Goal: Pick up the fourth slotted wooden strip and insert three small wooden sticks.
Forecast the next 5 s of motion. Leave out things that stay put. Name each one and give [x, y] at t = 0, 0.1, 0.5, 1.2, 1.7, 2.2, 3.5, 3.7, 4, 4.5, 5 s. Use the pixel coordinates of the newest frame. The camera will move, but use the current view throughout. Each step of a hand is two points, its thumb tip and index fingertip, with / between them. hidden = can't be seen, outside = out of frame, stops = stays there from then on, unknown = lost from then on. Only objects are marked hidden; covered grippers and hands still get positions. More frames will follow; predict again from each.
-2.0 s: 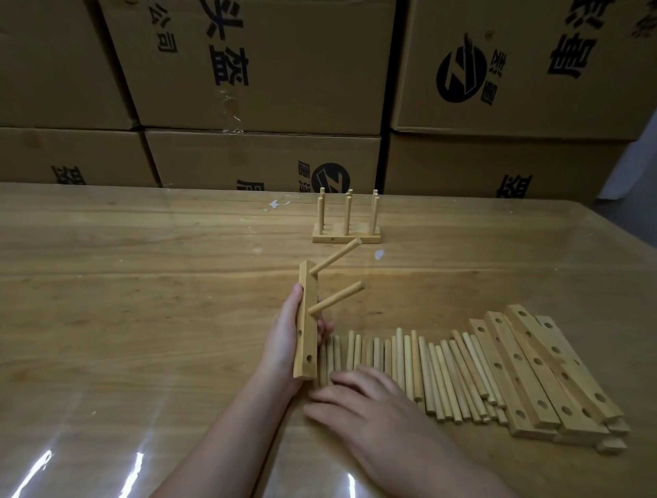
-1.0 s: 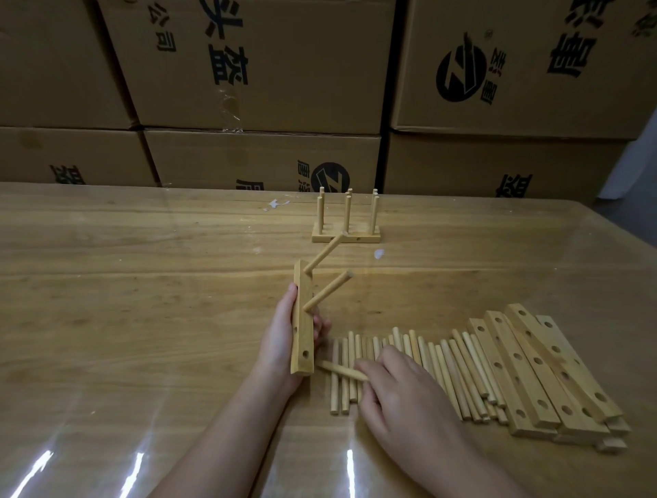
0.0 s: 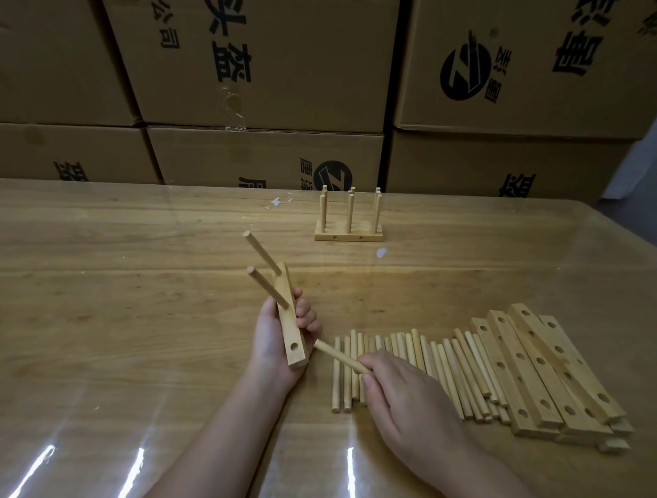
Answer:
wooden strip with pegs: [291, 316] [293, 315] [298, 314] [313, 320] [323, 323] [324, 323] [325, 323] [323, 322] [328, 325] [334, 329] [335, 330]
small wooden stick: [347, 359] [346, 359] [343, 367] [348, 371] [353, 375] [354, 375] [357, 374] [358, 370] [363, 378] [366, 388] [366, 390]
left hand: [291, 290]/[300, 293] [290, 285]/[303, 293] [288, 279]/[317, 292] [310, 281]/[329, 306] [327, 286]/[341, 313] [324, 286]/[344, 313] [326, 287]/[345, 315] [324, 286]/[344, 313] [330, 288]/[349, 318] [345, 295]/[351, 326] [345, 295]/[352, 325]
right hand: [358, 374]/[347, 373] [360, 372]/[350, 369] [350, 379]/[333, 355] [360, 398]/[356, 385] [361, 386]/[351, 376] [364, 389]/[353, 380] [364, 376]/[364, 385] [364, 369]/[359, 365] [398, 341]/[403, 348] [392, 345]/[381, 336] [390, 344]/[381, 335]

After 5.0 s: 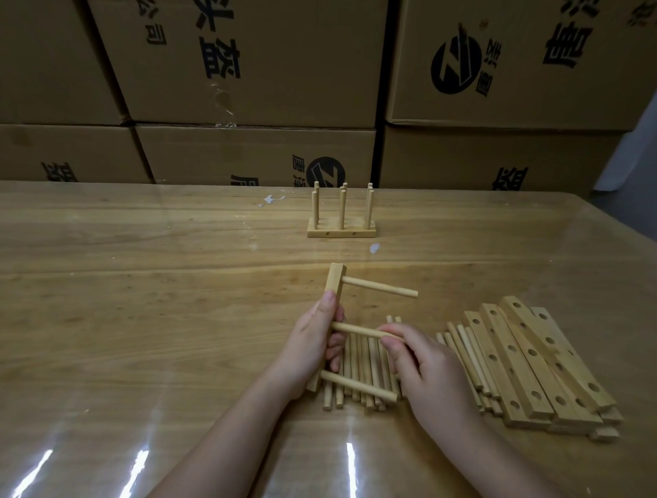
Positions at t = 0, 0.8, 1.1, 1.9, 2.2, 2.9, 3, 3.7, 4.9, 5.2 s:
wooden strip with pegs: [326, 327] [327, 326] [331, 327] [334, 329] [334, 329] [308, 314] [311, 313] [337, 313] [357, 320] [346, 290]
small wooden stick: [359, 386] [360, 384] [360, 389] [359, 393] [361, 393] [354, 354] [357, 346] [402, 321] [399, 281] [383, 263]
left hand: [336, 291]/[344, 321] [335, 290]/[344, 320] [342, 296]/[349, 270] [347, 299]/[349, 269] [349, 301]/[350, 268] [316, 289]/[328, 307] [317, 287]/[329, 302] [337, 303]/[345, 290] [310, 321]/[304, 299] [308, 292]/[302, 275]
right hand: [382, 339]/[373, 330] [377, 337]/[371, 329] [420, 312]/[418, 289] [421, 313]/[412, 299] [423, 315]/[414, 301] [405, 320]/[394, 303] [390, 335]/[381, 312] [413, 317]/[409, 308] [404, 317]/[408, 301] [404, 318]/[406, 307]

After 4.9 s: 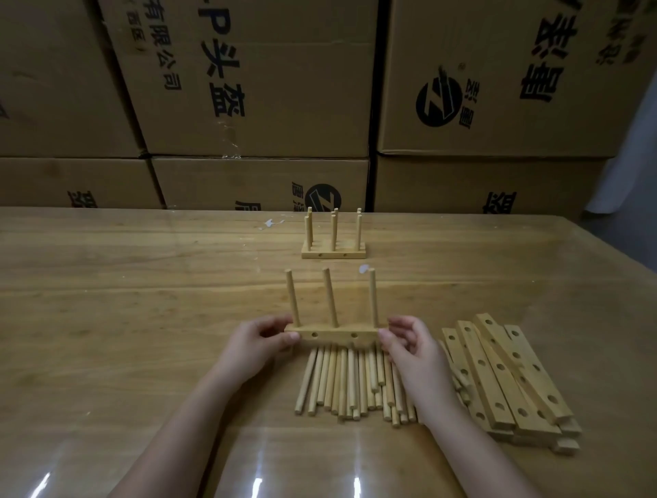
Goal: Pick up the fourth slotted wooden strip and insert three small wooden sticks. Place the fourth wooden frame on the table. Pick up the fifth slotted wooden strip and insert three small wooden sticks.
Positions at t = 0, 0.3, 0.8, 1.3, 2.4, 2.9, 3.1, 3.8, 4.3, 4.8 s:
wooden strip with pegs: [335, 334] [330, 308] [330, 267] [334, 259] stops
small wooden stick: [374, 298] [365, 282] [358, 244] [358, 238] stops
wooden strip with holes: [524, 368] [524, 368] [524, 368] [524, 368] [524, 368] [534, 378] [515, 380] [414, 333] [356, 348] [327, 328]
left hand: [295, 336]/[292, 315] [297, 309]/[293, 293] [306, 269]/[297, 260] [321, 258]/[298, 253] [324, 336]/[336, 337] [327, 335]/[339, 339] [329, 334]/[339, 338] [329, 326]/[340, 329] [351, 345]/[359, 330] [327, 320]/[342, 331]
right hand: [379, 332]/[384, 317] [380, 334]/[382, 323] [378, 337]/[373, 334] [378, 341]/[369, 338] [377, 351]/[372, 340] [439, 335]/[473, 318] [440, 344]/[452, 325] [411, 323]/[408, 296] [346, 358]/[362, 305] [345, 349]/[357, 307]

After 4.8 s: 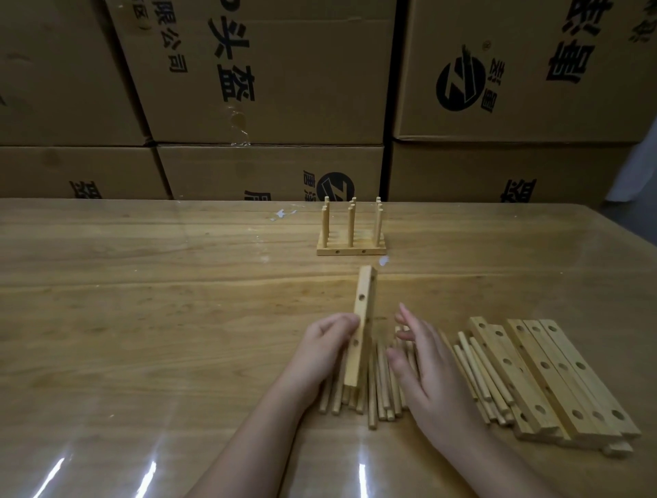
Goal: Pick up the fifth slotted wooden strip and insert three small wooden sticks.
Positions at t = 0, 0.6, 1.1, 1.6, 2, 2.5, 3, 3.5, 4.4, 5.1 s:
wooden strip with holes: [359, 325] [310, 297] [315, 299] [323, 298] [335, 301] [355, 310] [362, 309] [363, 308] [365, 319] [371, 341]
small wooden stick: [326, 390] [326, 390] [336, 369] [364, 377] [388, 317] [405, 303] [411, 304] [415, 307] [456, 309] [437, 345]
left hand: [357, 317]/[373, 327] [305, 288]/[330, 293] [312, 292]/[331, 294] [318, 292]/[341, 294] [325, 296]/[346, 294] [344, 306]/[365, 301] [348, 306]/[368, 301] [354, 314]/[366, 297] [352, 316]/[372, 307] [363, 325]/[377, 342]
right hand: [385, 349]/[394, 304] [335, 440]/[309, 399] [343, 432]/[329, 414] [362, 375]/[355, 365] [406, 343]/[413, 341] [429, 326]/[422, 316] [430, 327]/[421, 322] [436, 330]/[431, 313] [430, 330]/[430, 324] [416, 340]/[416, 336]

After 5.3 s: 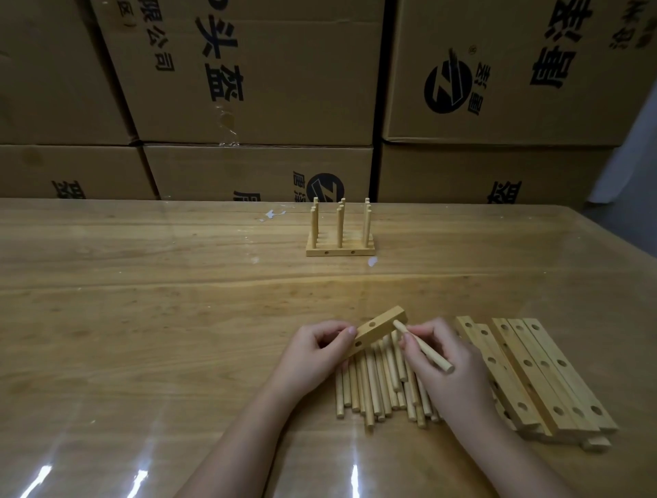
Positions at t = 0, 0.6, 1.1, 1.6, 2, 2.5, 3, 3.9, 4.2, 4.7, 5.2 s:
wooden strip with holes: [360, 340] [374, 333] [388, 330] [345, 309] [358, 319] [360, 318] [305, 297] [329, 316] [331, 329] [326, 331] [332, 335]
small wooden stick: [423, 346] [440, 341] [457, 333] [404, 308] [409, 323] [412, 323] [321, 240] [376, 274] [387, 291] [382, 292] [391, 306]
small wooden stick: hidden hidden hidden hidden hidden hidden [352, 372] [372, 337] [372, 331] [365, 341] [371, 345]
left hand: [354, 327]/[367, 334] [371, 331]/[376, 315] [384, 332]/[386, 320] [341, 311]/[347, 300] [354, 322]/[364, 310] [358, 325]/[363, 310] [304, 294]/[314, 297] [327, 304]/[341, 312] [336, 311]/[346, 324] [334, 312]/[340, 322] [342, 317]/[339, 330]
right hand: [402, 340]/[402, 339] [419, 331]/[418, 331] [439, 316]/[431, 319] [417, 328]/[410, 316] [415, 332]/[400, 329] [422, 326]/[399, 343] [348, 414]/[341, 366] [390, 349]/[382, 339] [392, 348]/[381, 334] [384, 359]/[375, 344] [383, 353]/[377, 349]

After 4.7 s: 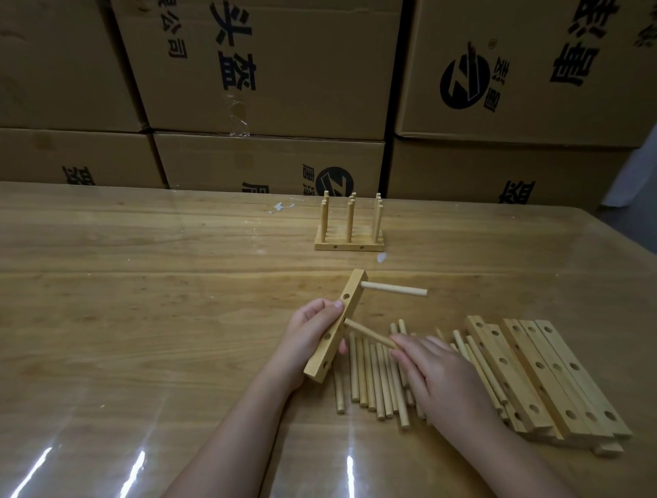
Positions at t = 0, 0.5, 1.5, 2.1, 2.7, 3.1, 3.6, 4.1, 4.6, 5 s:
wooden strip with holes: [336, 325] [342, 329] [313, 304] [318, 303] [323, 307] [327, 309] [335, 313] [327, 309] stops
small wooden stick: [394, 287] [402, 302] [336, 242] [330, 235] [361, 254] [373, 266] [381, 272] [369, 264] [370, 266] [373, 268]
small wooden stick: [376, 337] [382, 341] [337, 278] [323, 273] [359, 294] [368, 307] [377, 314] [367, 304] [368, 307] [370, 310]
small wooden stick: hidden hidden [355, 371] [347, 365] [353, 355] [357, 357] [364, 360] [363, 351] stops
left hand: [345, 306]/[349, 317] [353, 312]/[349, 325] [304, 282]/[323, 296] [311, 284]/[337, 295] [321, 286]/[335, 298] [326, 289]/[338, 301] [334, 292]/[344, 305] [324, 289]/[339, 299] stops
right hand: [394, 355]/[385, 340] [393, 350]/[387, 345] [351, 407]/[346, 360] [363, 375]/[361, 371] [374, 365]/[360, 354] [377, 361]/[367, 352] [373, 367]/[360, 351] [388, 350]/[384, 350] [385, 353]/[386, 358] [384, 351]/[387, 364]

